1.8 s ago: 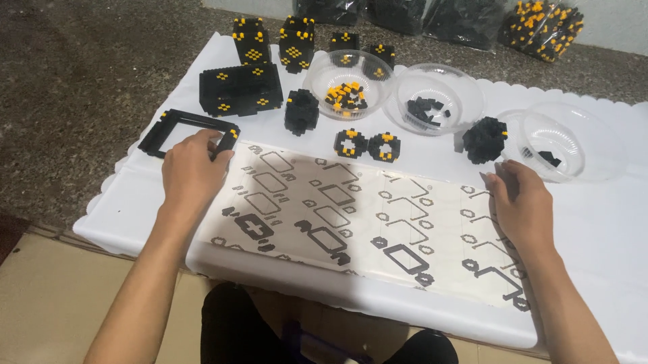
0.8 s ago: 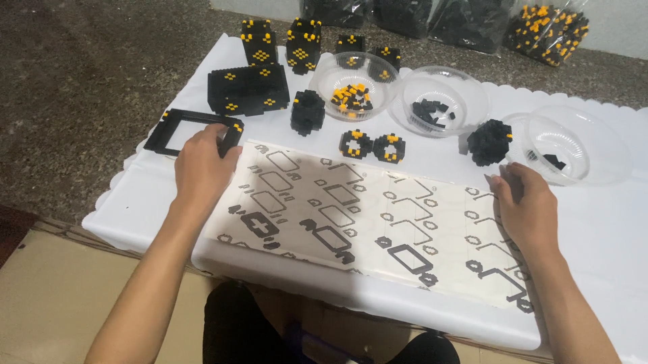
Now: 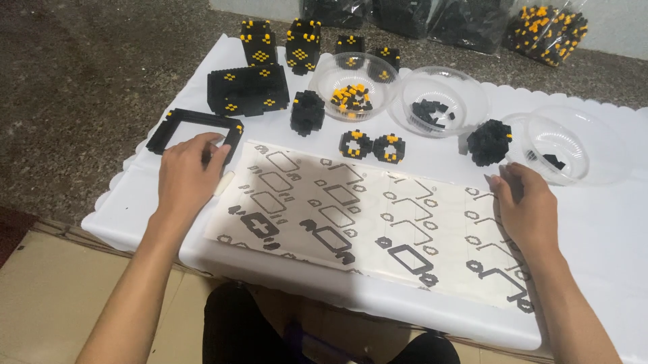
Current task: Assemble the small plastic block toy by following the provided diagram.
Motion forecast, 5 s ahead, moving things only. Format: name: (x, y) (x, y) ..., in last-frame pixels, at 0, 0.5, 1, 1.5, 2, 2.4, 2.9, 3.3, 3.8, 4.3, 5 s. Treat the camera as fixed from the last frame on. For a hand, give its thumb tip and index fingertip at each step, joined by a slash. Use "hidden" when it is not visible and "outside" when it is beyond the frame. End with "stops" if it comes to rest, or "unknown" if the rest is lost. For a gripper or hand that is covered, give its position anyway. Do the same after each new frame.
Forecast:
left hand: (225, 148)/(220, 138) (214, 146)/(220, 137) (200, 163)/(220, 140) (207, 169)/(227, 130) (215, 165)/(226, 143) (214, 164)/(228, 143) (220, 165)/(224, 140) (217, 170)/(223, 144) (226, 160)/(221, 144) (162, 123)/(159, 105) (165, 132)/(160, 126)

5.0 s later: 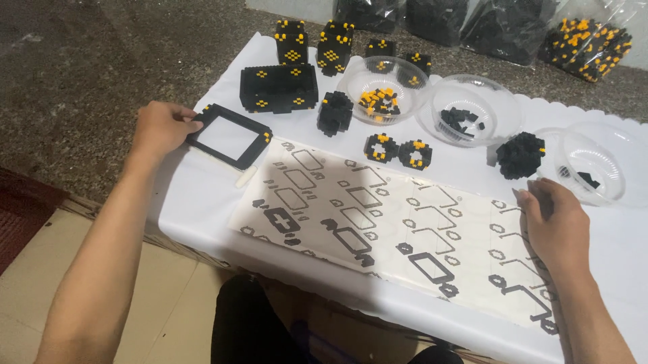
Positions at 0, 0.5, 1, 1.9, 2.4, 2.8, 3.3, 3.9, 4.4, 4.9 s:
black rectangular block frame: (229, 136) (228, 137) (228, 137) (226, 138) (223, 137) (221, 135) (216, 134) (224, 129) stops
left hand: (199, 123)/(194, 117) (203, 128)/(197, 119) (199, 124)/(194, 119) (198, 132)/(189, 122) (193, 132)/(181, 118) (189, 126)/(178, 117) (186, 125)/(180, 110) (201, 111)/(198, 98) (203, 111)/(202, 101) (204, 109)/(204, 99)
right hand: (523, 193)/(536, 184) (523, 193)/(537, 184) (523, 193)/(534, 186) (504, 189)/(509, 182) (256, 146)/(269, 141) (247, 146)/(272, 134) (244, 151)/(270, 127) (254, 154)/(277, 122) (258, 155)/(276, 124) (259, 156)/(271, 122)

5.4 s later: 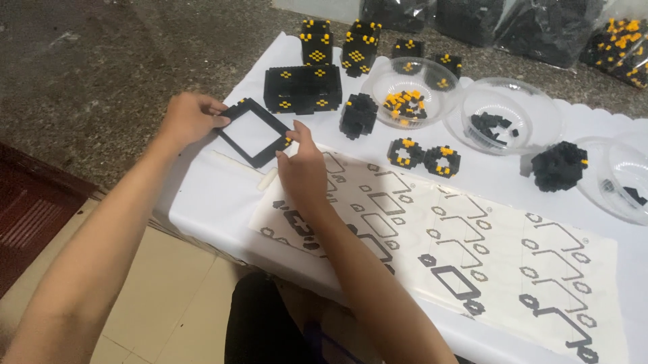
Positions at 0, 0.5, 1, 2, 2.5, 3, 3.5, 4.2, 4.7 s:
left hand: (224, 121)/(224, 109) (221, 123)/(220, 114) (221, 127)/(218, 116) (214, 121)/(212, 115) (217, 124)/(213, 117) (222, 126)/(217, 113) (224, 124)/(218, 114) (227, 121)/(220, 111) (226, 115)/(224, 110)
right hand: (280, 158)/(296, 123) (277, 158)/(299, 124) (278, 159)/(300, 128) (249, 173)/(261, 158) (246, 174)/(262, 156) (239, 178)/(257, 159) (248, 168)/(269, 152) (253, 169)/(274, 146) (248, 169)/(272, 145)

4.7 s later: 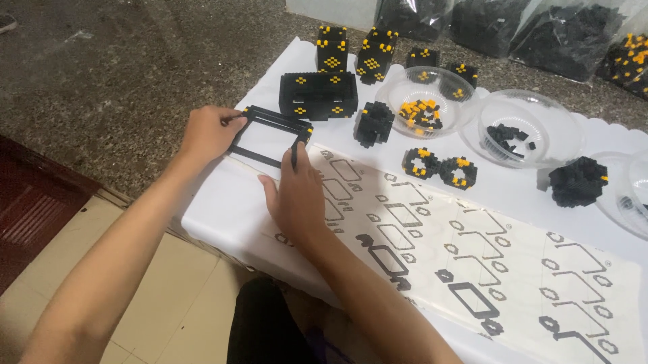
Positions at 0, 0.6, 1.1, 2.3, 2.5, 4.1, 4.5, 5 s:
left hand: (241, 121)/(239, 115) (240, 123)/(238, 114) (239, 125)/(237, 112) (242, 113)/(245, 105) (240, 112)/(242, 104) (224, 174)/(229, 169) (222, 175)/(229, 172) (230, 172)/(236, 165)
right hand: (263, 177)/(288, 153) (262, 179)/(288, 153) (260, 179)/(287, 152) (251, 188)/(266, 166) (251, 188)/(264, 166) unknown

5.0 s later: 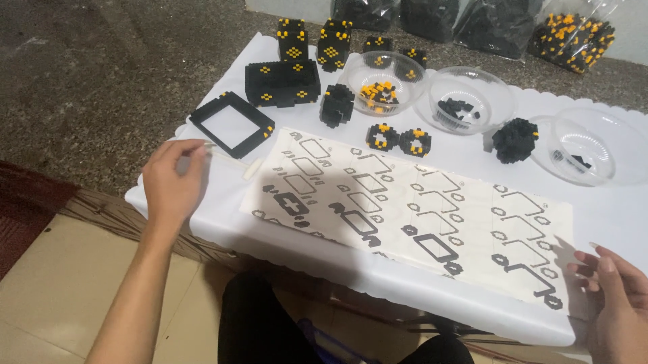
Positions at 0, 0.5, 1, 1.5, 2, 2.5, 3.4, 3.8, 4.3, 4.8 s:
black rectangular block frame: (232, 124) (231, 120) (233, 118) (219, 125) (246, 129) (398, 207) (403, 205) (408, 201) stops
black U-shaped block piece: (234, 120) (233, 116) (235, 113) (222, 120) (249, 124) (401, 199) (402, 190) (367, 166) (316, 169) (316, 170)
left hand: (202, 151)/(207, 145) (249, 144)/(250, 127) (258, 141)/(253, 130) (236, 154)/(239, 147) (274, 147)/(268, 140) (436, 254)/(426, 244) (375, 172)/(378, 151) (346, 144)/(348, 128) (296, 152)/(290, 135) (375, 222)/(400, 155)
right hand: (605, 259)/(597, 254) (604, 261)/(597, 256) (601, 260)/(596, 253) (589, 245)/(573, 231) (441, 227)/(431, 214) (454, 232)/(450, 216) (454, 198)/(465, 182) (412, 250)/(457, 187) (435, 241)/(457, 177) (429, 244)/(447, 180)

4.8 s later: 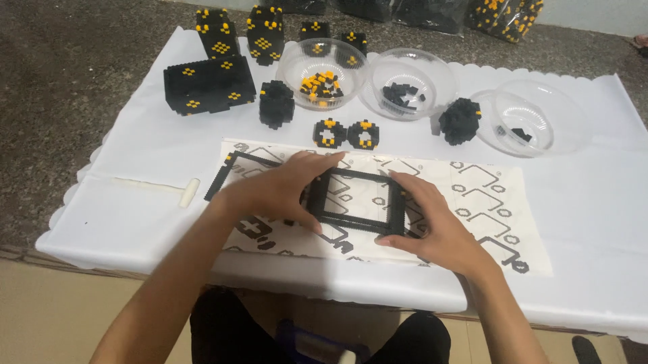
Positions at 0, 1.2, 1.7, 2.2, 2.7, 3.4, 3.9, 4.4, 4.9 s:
black rectangular block frame: (356, 201) (357, 185) (358, 183) (357, 183) (355, 184) (354, 185) (357, 185) (365, 188) (375, 195)
left hand: (321, 232)/(341, 155) (313, 207)/(341, 145) (317, 211)/(337, 145) (320, 217)/(335, 148) (322, 215)/(335, 150) (322, 211)/(343, 157) (320, 205)/(341, 158) (377, 231)/(404, 197) (393, 229)/(405, 198)
right hand: (380, 246)/(392, 175) (389, 230)/(399, 152) (395, 222)/(398, 158) (392, 220)/(397, 158) (382, 223)/(388, 165) (383, 227)/(389, 172) (384, 232)/(393, 167) (394, 245)/(409, 155) (407, 233)/(416, 157)

